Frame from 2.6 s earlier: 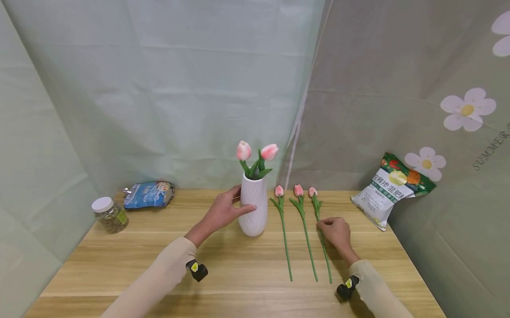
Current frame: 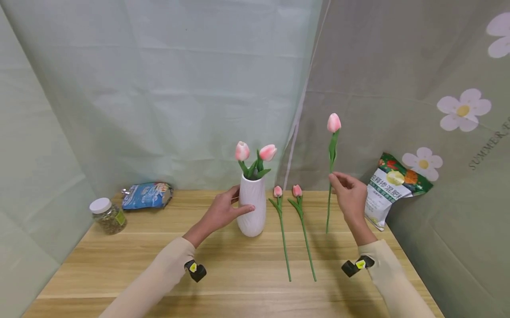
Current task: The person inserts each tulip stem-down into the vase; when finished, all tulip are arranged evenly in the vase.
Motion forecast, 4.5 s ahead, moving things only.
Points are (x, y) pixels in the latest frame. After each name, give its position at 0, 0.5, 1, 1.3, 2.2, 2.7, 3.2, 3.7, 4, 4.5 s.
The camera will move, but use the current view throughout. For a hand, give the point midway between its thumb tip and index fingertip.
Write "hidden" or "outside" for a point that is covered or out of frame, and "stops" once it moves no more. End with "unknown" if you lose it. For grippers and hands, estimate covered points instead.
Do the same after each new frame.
pink tulip with green stem: (331, 170) (332, 161) (330, 154) (331, 149) (335, 131) (336, 124) (331, 122) (326, 123) (314, 129) (304, 133)
right hand: (323, 174) (322, 165) (320, 159) (319, 156) (318, 139) (318, 129) (313, 127) (308, 128) (297, 134) (289, 138)

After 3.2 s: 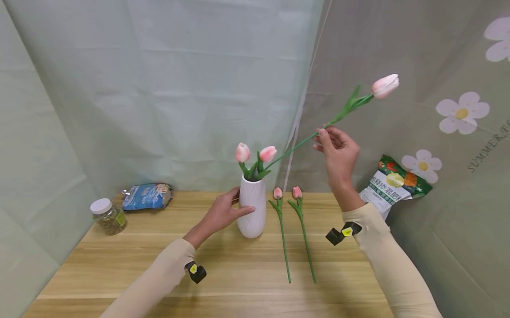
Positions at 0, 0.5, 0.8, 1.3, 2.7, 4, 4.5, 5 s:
pink tulip with green stem: (331, 124) (326, 125) (314, 131) (304, 135) (277, 144) (264, 151) stops
right hand: (313, 128) (308, 130) (297, 136) (289, 140) (258, 162) (253, 171) stops

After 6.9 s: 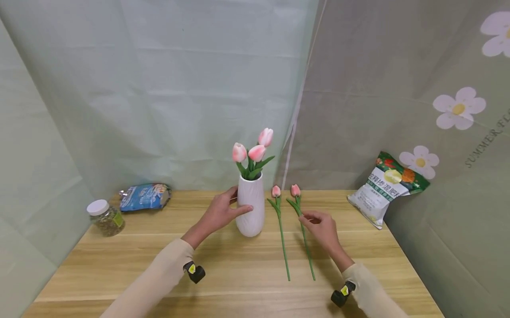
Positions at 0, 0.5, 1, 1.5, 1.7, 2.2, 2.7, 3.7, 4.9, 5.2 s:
pink tulip with green stem: (304, 231) (304, 231) (303, 230) (304, 230) (304, 230) (305, 230) (307, 228) (315, 199) (322, 164) (323, 153)
right hand: (292, 216) (294, 222) (293, 223) (292, 224) (292, 224) (293, 224) (297, 221) (305, 196) (312, 168) (312, 160)

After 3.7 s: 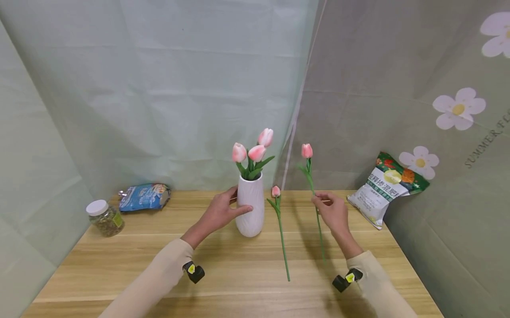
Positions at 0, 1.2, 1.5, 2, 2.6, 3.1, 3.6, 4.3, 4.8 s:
pink tulip with green stem: (316, 200) (322, 164) (323, 153) (324, 139) (327, 127) (326, 119) (314, 123) (296, 137) (287, 145)
right hand: (305, 196) (312, 168) (312, 160) (310, 149) (310, 136) (307, 127) (295, 132) (275, 149) (265, 160)

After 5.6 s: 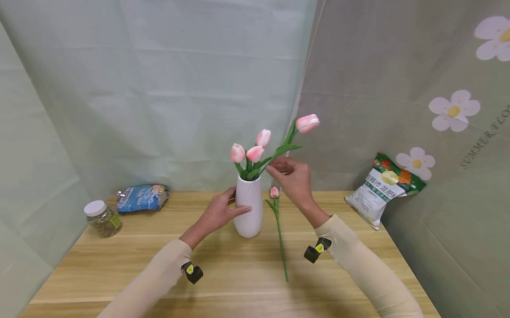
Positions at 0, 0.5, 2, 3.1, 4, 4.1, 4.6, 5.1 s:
pink tulip with green stem: (281, 150) (268, 157) (265, 159) stops
pink tulip with green stem: (280, 231) (280, 231) (280, 231) (280, 232) (280, 232) (280, 232) (284, 232) (290, 225)
right hand: (259, 166) (253, 171) (273, 205) (270, 224) (268, 226) (269, 225) (273, 225) (279, 218)

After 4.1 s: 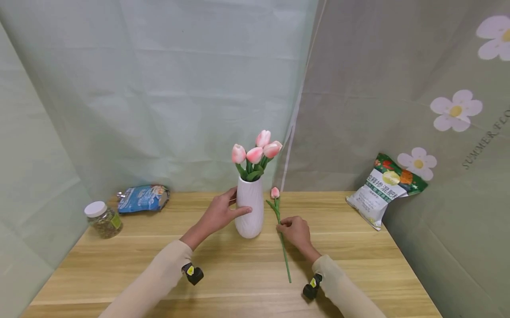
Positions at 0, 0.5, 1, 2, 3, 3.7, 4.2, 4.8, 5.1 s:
pink tulip with green stem: (281, 232) (285, 232) (290, 226) (301, 202) (306, 179) (312, 172) (316, 168) (331, 160) (338, 147)
right hand: (270, 226) (274, 226) (280, 219) (292, 197) (297, 180) (302, 176) (304, 175) (313, 166) (317, 153)

